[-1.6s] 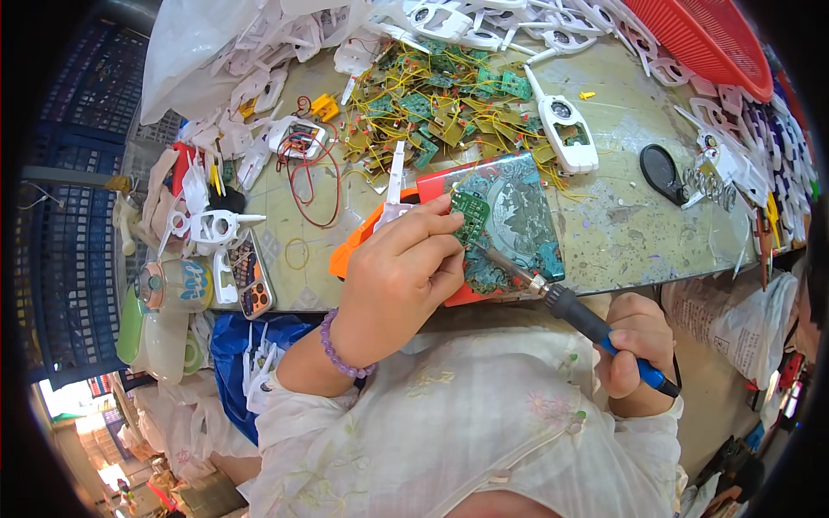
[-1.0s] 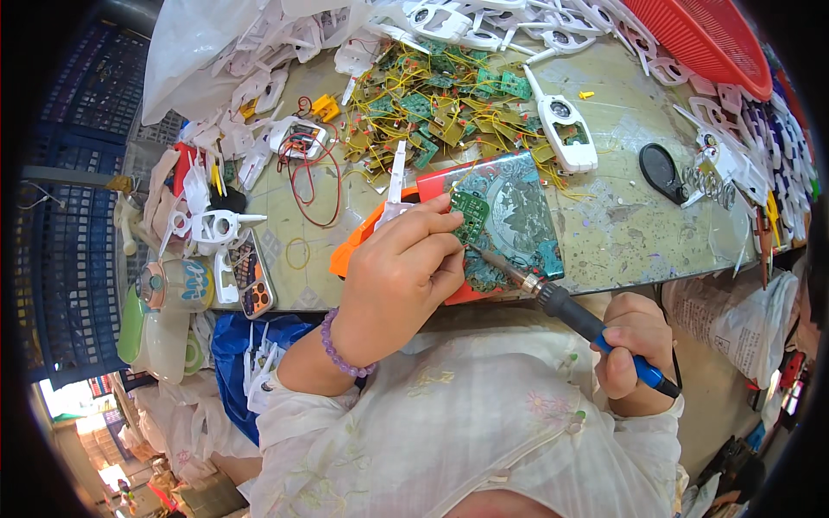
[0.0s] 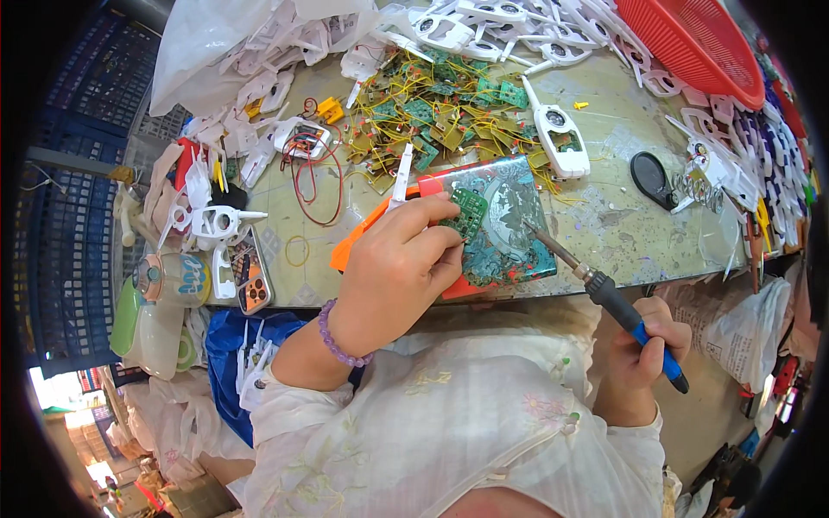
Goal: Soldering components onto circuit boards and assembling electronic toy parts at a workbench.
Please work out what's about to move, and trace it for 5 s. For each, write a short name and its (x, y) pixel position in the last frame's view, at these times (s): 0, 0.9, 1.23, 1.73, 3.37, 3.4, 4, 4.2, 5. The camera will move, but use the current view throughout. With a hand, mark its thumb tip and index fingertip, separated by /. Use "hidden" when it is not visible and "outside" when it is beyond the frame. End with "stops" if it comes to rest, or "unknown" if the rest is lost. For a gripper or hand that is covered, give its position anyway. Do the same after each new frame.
blue and black soldering iron: (606, 293) (671, 253) (694, 284) (704, 307) (687, 288) (687, 293) (685, 308) stops
left hand: (451, 247)/(450, 240) (364, 329)/(364, 317) (562, 333)/(582, 309) (579, 271)/(577, 268) (577, 254)/(585, 251) (582, 254)/(590, 250) (613, 263)/(625, 260) (614, 261)/(624, 258) (626, 267)/(631, 263)
right hand: (653, 348)/(648, 326) (710, 327)/(703, 307) (718, 350)/(717, 329) (720, 364)/(718, 347) (722, 358)/(713, 324) (724, 356)/(714, 326) (726, 344)/(709, 334) stops

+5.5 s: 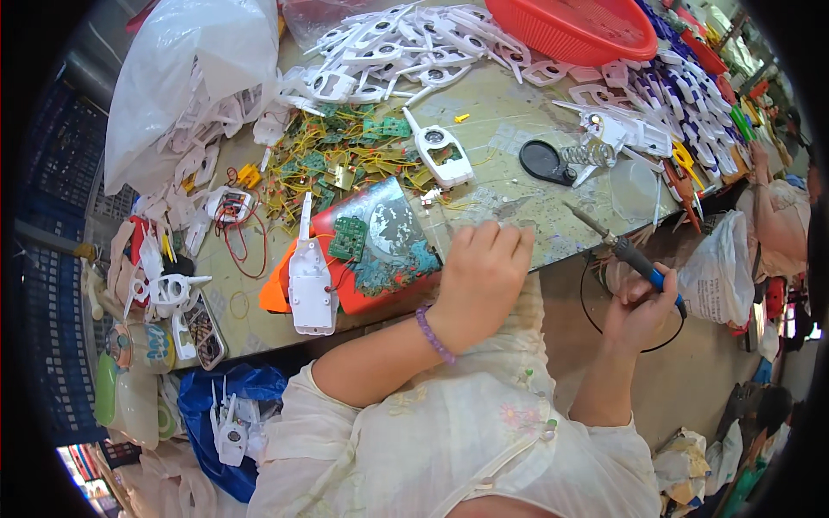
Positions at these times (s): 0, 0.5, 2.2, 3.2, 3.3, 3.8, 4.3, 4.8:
blue and black soldering iron: (628, 253) (555, 241) (432, 271) (449, 270) (474, 254) (576, 232) (640, 161) (598, 158)
left hand: (514, 264)/(525, 242) (332, 269)/(326, 258) unknown
right hand: (676, 274)/(654, 268) (646, 252)/(621, 247) (536, 285)/(517, 270) (558, 291)/(536, 274) (584, 278)/(557, 260) (662, 280)/(634, 257) (693, 156)/(677, 161) (618, 197)/(629, 187)

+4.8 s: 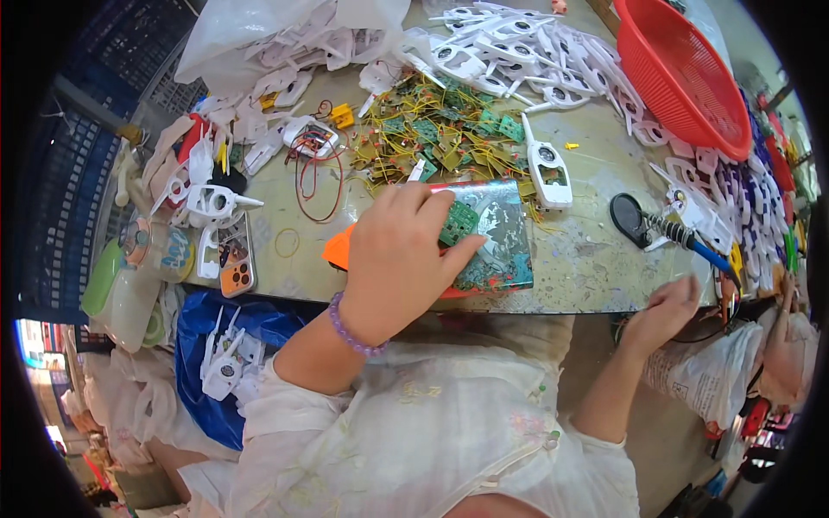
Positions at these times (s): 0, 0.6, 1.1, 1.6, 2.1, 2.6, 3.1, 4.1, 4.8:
green circuit board with yellow wires: (459, 223) (385, 227) (369, 248) (369, 223) (371, 220) hidden hidden hidden hidden
white toy front shell with speaker: hidden hidden hidden hidden hidden hidden (524, 53) (518, 126) (496, 241)
left hand: (470, 239)/(448, 203) (372, 247)/(389, 188) (353, 268)/(368, 217) (364, 241)/(365, 196) (367, 240)/(364, 195) (407, 219)/(410, 202) (397, 218)/(395, 207) (397, 212)/(392, 197) (407, 220)/(407, 206)
right hand: (679, 275)/(690, 270) (514, 263)/(510, 223) (419, 258)/(399, 218) (444, 244)/(447, 237) (448, 237)/(453, 232) (426, 213)/(426, 200) (535, 74)/(537, 70) (513, 96)/(500, 86) (501, 286)/(525, 263)

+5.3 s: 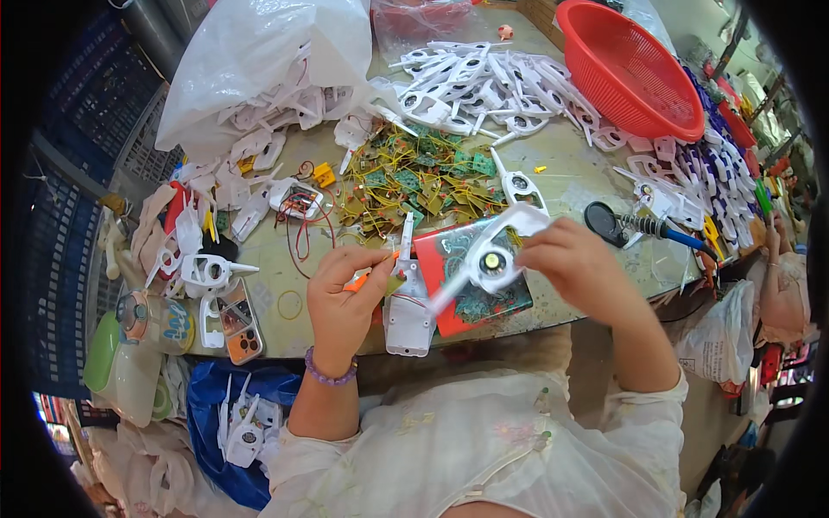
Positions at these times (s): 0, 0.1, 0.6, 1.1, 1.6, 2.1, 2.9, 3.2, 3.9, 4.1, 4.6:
blue and black soldering iron: (655, 228) (655, 228) (655, 228) (655, 228) (655, 228) (655, 228) (655, 228) (655, 228) (663, 224) (737, 302) (568, 311)
white toy front shell with speaker: (496, 256) (495, 258) (464, 256) (464, 255) (471, 251) stops
left hand: (388, 268)/(385, 254) (402, 277)/(401, 263) (445, 287)/(444, 279) (429, 279)/(428, 266) (444, 279)/(443, 274) (447, 287)/(445, 281) (467, 285)/(465, 283) (469, 287)/(465, 284) (462, 285)/(459, 286) (470, 283)/(470, 281) (469, 284)/(468, 281)
right hand: (541, 268)/(523, 262) (540, 257)/(523, 256) (490, 282)/(484, 268) (474, 311)/(475, 292) (490, 275)/(482, 260) (482, 275)/(483, 255) (482, 325)/(490, 251) unknown

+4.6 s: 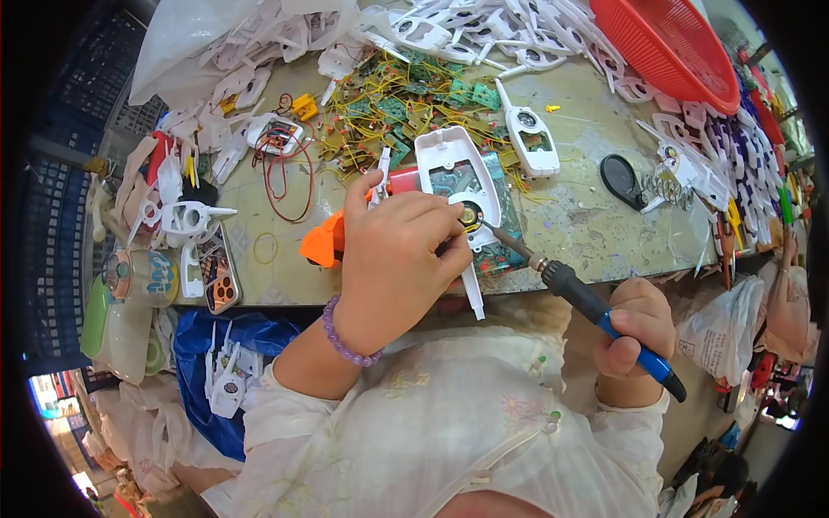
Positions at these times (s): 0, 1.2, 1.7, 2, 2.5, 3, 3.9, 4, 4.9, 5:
blue and black soldering iron: (570, 285) (616, 269) (620, 259) (610, 263) (575, 261) (566, 262) (737, 256) (737, 255) (683, 205) (683, 205)
left hand: (454, 232)/(454, 229) (455, 234)/(449, 235) (445, 229)/(449, 216) (458, 232)/(459, 231) (460, 232)/(459, 234) (461, 233)/(458, 236) (459, 230)/(457, 229) (460, 230)/(457, 230) (365, 215)/(383, 192) (358, 225)/(372, 206)
right hand: (618, 360)/(617, 316) (664, 338)/(659, 307) (668, 320)/(664, 294) (660, 338)/(655, 302) (622, 353)/(621, 307) (621, 357)/(616, 312) (769, 285)/(761, 278) (769, 278)/(760, 271) (469, 307)/(452, 293) (463, 310)/(440, 298)

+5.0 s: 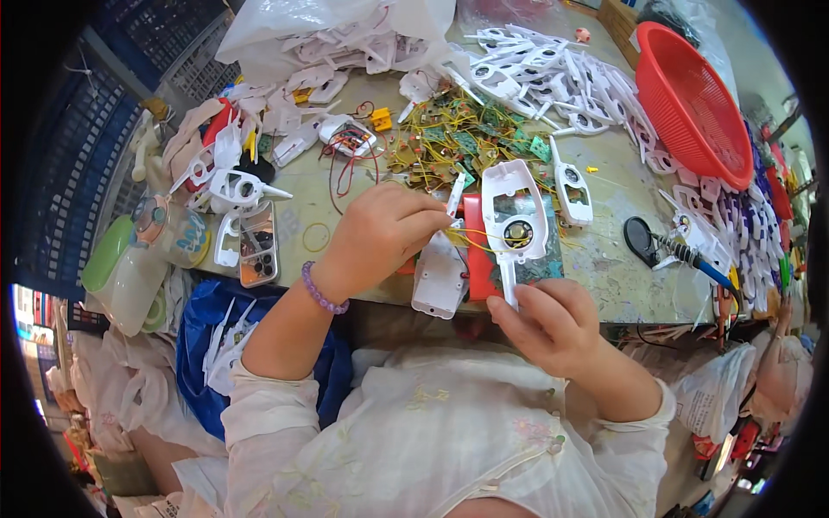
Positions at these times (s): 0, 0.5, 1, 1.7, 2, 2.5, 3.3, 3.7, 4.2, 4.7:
white toy walkie-talkie back shell: (440, 273) (443, 273) (438, 273) (369, 295) (232, 377) (246, 395) hidden hidden hidden hidden
white toy front shell with speaker: (514, 220) (452, 252) (450, 260) (389, 273) (233, 369) (242, 393) hidden hidden hidden hidden
left hand: (425, 231)/(445, 216) (422, 249)/(429, 229) (399, 218)/(405, 201) (394, 234)/(388, 238) (248, 350)/(257, 339) (237, 370)/(234, 361) (294, 189)/(291, 170) (339, 53)/(335, 49) (386, 14)/outside (363, 93)/(361, 67)
right hand: (510, 317)/(500, 299) (414, 161)/(423, 163) (441, 182)/(442, 178) (463, 171)/(463, 144) (547, 323)/(546, 276) (386, 366)/(377, 340) (476, 353)/(471, 345) (578, 299)/(579, 306) (565, 303)/(568, 306) (567, 300)/(570, 299)

